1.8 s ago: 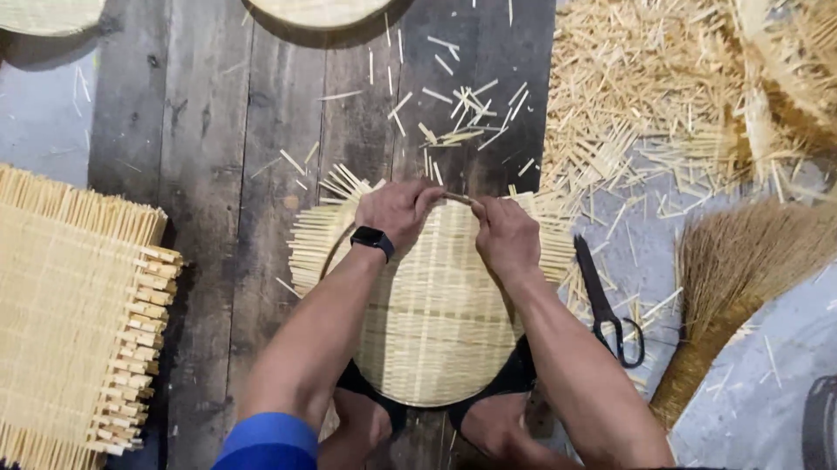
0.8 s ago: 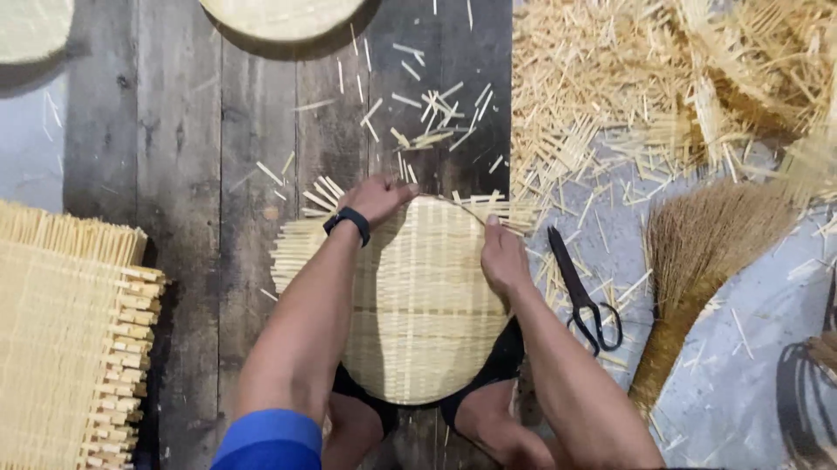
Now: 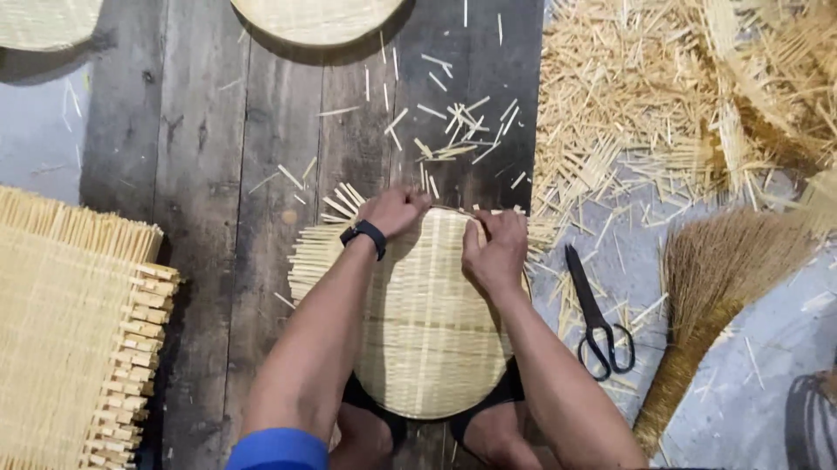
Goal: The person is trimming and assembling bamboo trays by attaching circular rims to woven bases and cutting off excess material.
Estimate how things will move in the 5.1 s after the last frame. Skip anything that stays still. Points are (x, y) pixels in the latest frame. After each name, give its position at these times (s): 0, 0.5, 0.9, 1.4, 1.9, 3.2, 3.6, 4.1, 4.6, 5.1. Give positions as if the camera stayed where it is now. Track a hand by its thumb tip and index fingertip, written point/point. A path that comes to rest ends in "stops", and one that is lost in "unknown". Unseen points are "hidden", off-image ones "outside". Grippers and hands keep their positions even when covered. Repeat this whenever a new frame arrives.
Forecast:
woven bamboo tray base: (426, 311) (430, 315) (422, 315) (404, 306) (429, 284) (440, 327) (435, 329) (441, 343) (442, 333) (434, 323)
thin circular bamboo rim: (434, 312) (437, 315) (428, 314) (407, 306) (429, 284) (440, 324) (435, 324) (441, 340) (442, 333) (434, 323)
large black scissors: (594, 317) (594, 317) (594, 317) (594, 317) (594, 317) (594, 317) (594, 317) (594, 317) (594, 317) (565, 316)
left hand: (429, 199)/(418, 204) (361, 194)/(357, 177) (334, 231)/(335, 243) (312, 247)/(318, 239) (306, 260)/(304, 258) (381, 313)/(326, 287) (438, 366)/(428, 348) (400, 350)/(377, 305) (407, 344)/(393, 299) (478, 348)/(474, 292)
right hand: (473, 221)/(479, 217) (382, 197)/(384, 204) (341, 224)/(378, 221) (575, 311)/(592, 311) (668, 444)/(668, 443) (560, 301)/(572, 277) (467, 317)/(472, 273) (469, 341)/(493, 293) (500, 330)/(524, 292) (567, 348)/(577, 329)

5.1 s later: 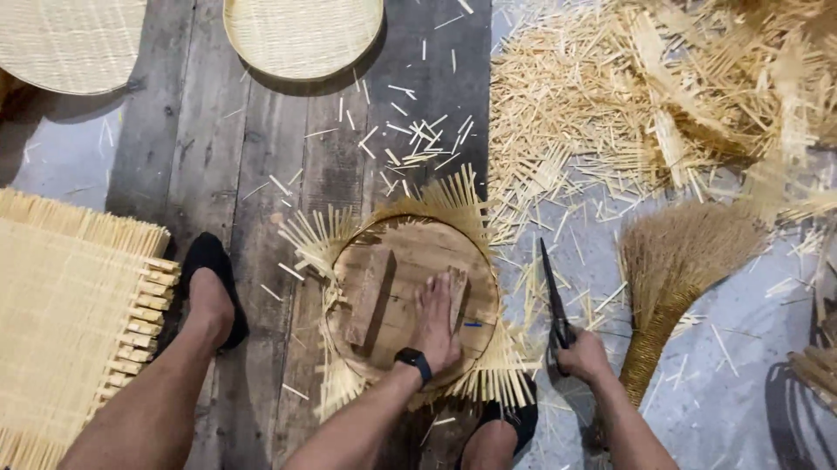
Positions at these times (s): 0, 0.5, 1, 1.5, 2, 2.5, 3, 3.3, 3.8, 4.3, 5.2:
woven bamboo tray base: (413, 305) (417, 291) (421, 294) (424, 295) (424, 302) (423, 304) (419, 309) (410, 313) (404, 314) (406, 317) (403, 321)
thin circular bamboo rim: (413, 305) (417, 291) (421, 294) (424, 295) (424, 302) (423, 304) (419, 309) (410, 313) (404, 314) (406, 317) (403, 321)
round wooden mold with two handles: (415, 302) (416, 288) (421, 291) (423, 293) (422, 299) (421, 302) (417, 309) (411, 313) (403, 314) (405, 317) (402, 321)
large black scissors: (558, 317) (517, 287) (517, 265) (523, 268) (527, 283) (516, 263) (514, 266) (523, 280) (520, 283) (515, 282) (482, 267)
long fringed bamboo offcut: hidden hidden hidden hidden hidden hidden hidden hidden hidden (539, 256) (572, 283)
left hand: (455, 330)/(445, 272) (451, 331)/(455, 272) (454, 335)/(455, 273) (443, 345)/(459, 295) (425, 356)/(461, 308) (409, 348)/(457, 323) (408, 356)/(449, 335) (420, 364)/(430, 306) (465, 300)/(397, 266) (470, 335)/(412, 269) (452, 369)/(426, 283)
right hand: (562, 348)/(573, 330) (516, 315)/(545, 321) (520, 292)/(548, 280) (528, 296)/(548, 287) (524, 292)/(548, 277) (514, 287)/(547, 273) (517, 288)/(547, 273) (542, 300)/(556, 299) (529, 296)/(545, 300) (530, 305)/(534, 298) (502, 287)/(512, 276)

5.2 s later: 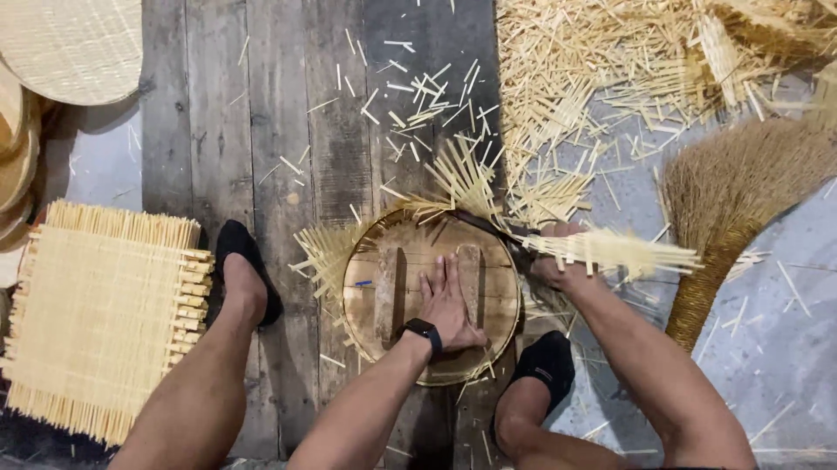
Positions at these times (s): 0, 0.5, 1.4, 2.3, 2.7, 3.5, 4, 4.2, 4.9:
woven bamboo tray base: (432, 296) (428, 298) (420, 300) (412, 294) (412, 294) (423, 278) (426, 277) (429, 280) (432, 293)
thin circular bamboo rim: (432, 296) (428, 298) (420, 300) (412, 294) (412, 294) (423, 278) (426, 277) (429, 280) (432, 293)
round wooden mold with two handles: (432, 296) (428, 298) (420, 300) (412, 294) (412, 294) (424, 278) (428, 277) (430, 280) (432, 293)
large black scissors: (513, 235) (506, 235) (582, 235) (594, 296) (498, 222) (544, 256) (537, 236) (514, 220) (544, 238)
long fringed bamboo offcut: (602, 248) (580, 263) (636, 247) (656, 234) stops
left hand: (483, 343)/(450, 257) (468, 354)/(455, 267) (431, 357)/(457, 301) (307, 271)/(284, 233) (398, 295)/(348, 253) (454, 309)/(370, 304) (457, 315)/(369, 302) (456, 320)/(371, 303) (428, 337)/(370, 276)
right hand: (536, 254)/(546, 242) (526, 256)/(548, 241) (581, 257)/(599, 254) (588, 328)/(603, 314) (523, 250)/(552, 236) (561, 286)/(587, 271) (541, 254)/(572, 251) (532, 238)/(557, 238) (567, 254)/(588, 256)

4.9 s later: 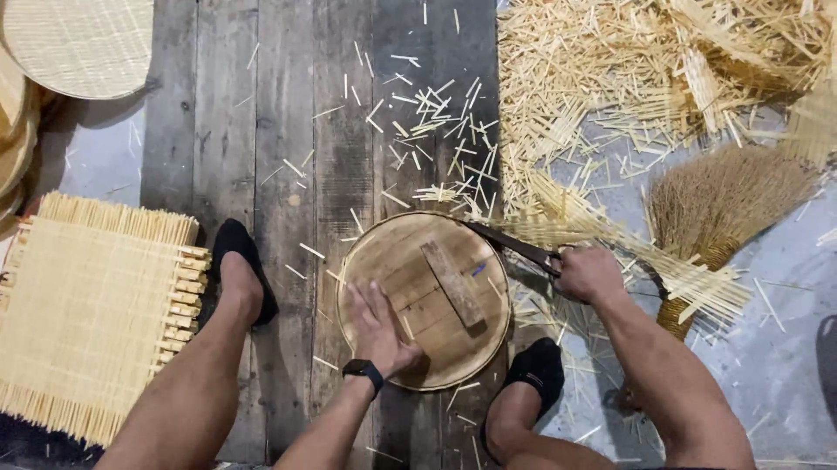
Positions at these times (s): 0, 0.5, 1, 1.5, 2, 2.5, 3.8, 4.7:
woven bamboo tray base: (424, 300) (427, 297) (426, 304) (430, 305) (428, 304) (427, 314) (439, 308) (434, 312)
thin circular bamboo rim: (424, 300) (427, 297) (426, 304) (430, 305) (428, 304) (427, 314) (439, 308) (434, 312)
round wooden mold with two handles: (424, 300) (427, 297) (426, 304) (430, 305) (428, 304) (427, 314) (439, 311) (434, 315)
large black scissors: (530, 252) (508, 241) (503, 245) (504, 248) (592, 320) (712, 163) (585, 258) (585, 258)
left hand: (419, 343)/(365, 282) (484, 315)/(429, 262) (478, 335)/(438, 269) (471, 353)/(449, 279) (464, 356)/(450, 280) (462, 329)/(449, 283) (386, 219)/(380, 228) (355, 337)/(362, 341)
right hand: (550, 267)/(570, 270) (532, 262)/(554, 255) (511, 270)/(542, 257) (519, 276)/(542, 254) (588, 328)/(609, 331) (698, 175)/(701, 196) (518, 313)/(528, 306) (514, 312)/(514, 320)

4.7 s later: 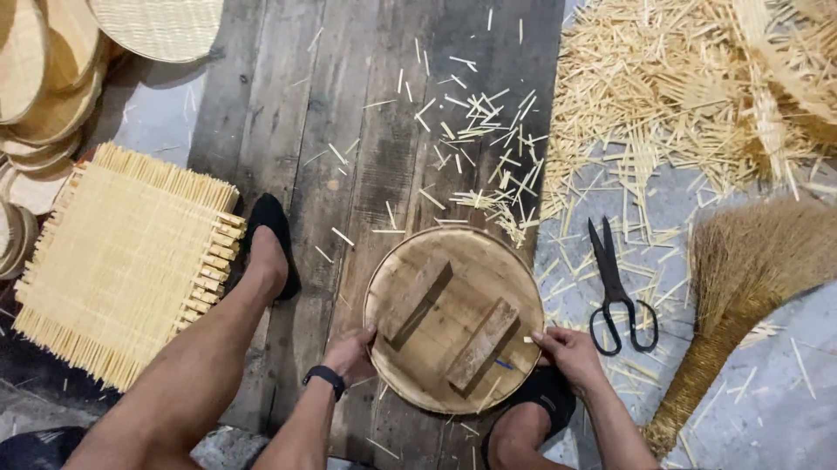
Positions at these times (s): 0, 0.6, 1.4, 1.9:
woven bamboo tray base: (454, 320) (458, 279) (454, 275) (502, 268)
thin circular bamboo rim: (454, 320) (459, 279) (454, 274) (503, 247)
round wooden mold with two handles: (454, 322) (457, 281) (457, 276) (506, 289)
left hand: (371, 329)/(376, 333) (406, 344)/(406, 331) (414, 326)/(409, 311) (469, 288)/(440, 226)
right hand: (535, 332)/(533, 340) (522, 332)/(517, 333) (516, 297)/(525, 283) (503, 274)/(492, 259)

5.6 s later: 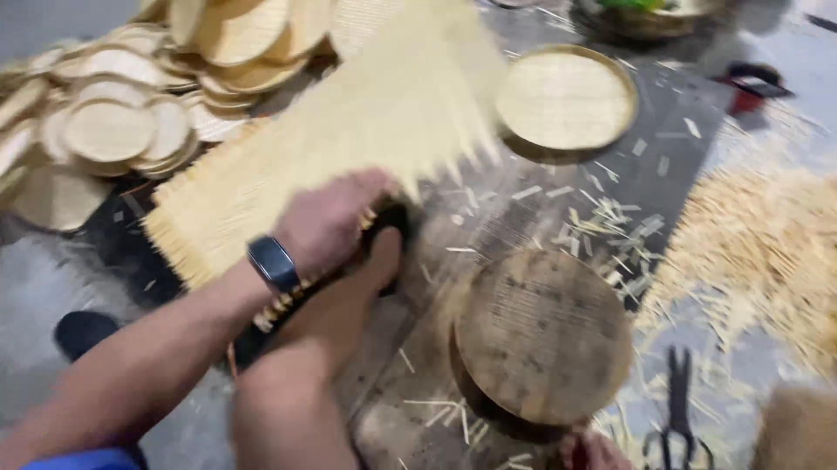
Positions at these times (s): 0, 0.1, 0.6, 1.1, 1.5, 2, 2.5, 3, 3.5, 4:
square woven bamboo mat: (360, 124) (477, 171) (542, 337) (541, 347) (535, 338) (558, 331) (564, 321) (562, 327) (549, 323) (561, 343)
left hand: (373, 211)/(386, 191) (438, 279)/(457, 266) (492, 409)/(506, 386) (481, 339)/(465, 292) (477, 395)/(536, 368) (492, 388)/(548, 366) (499, 366)/(546, 364) (486, 419)/(546, 367) (478, 410)/(535, 360) (491, 415)/(547, 379)

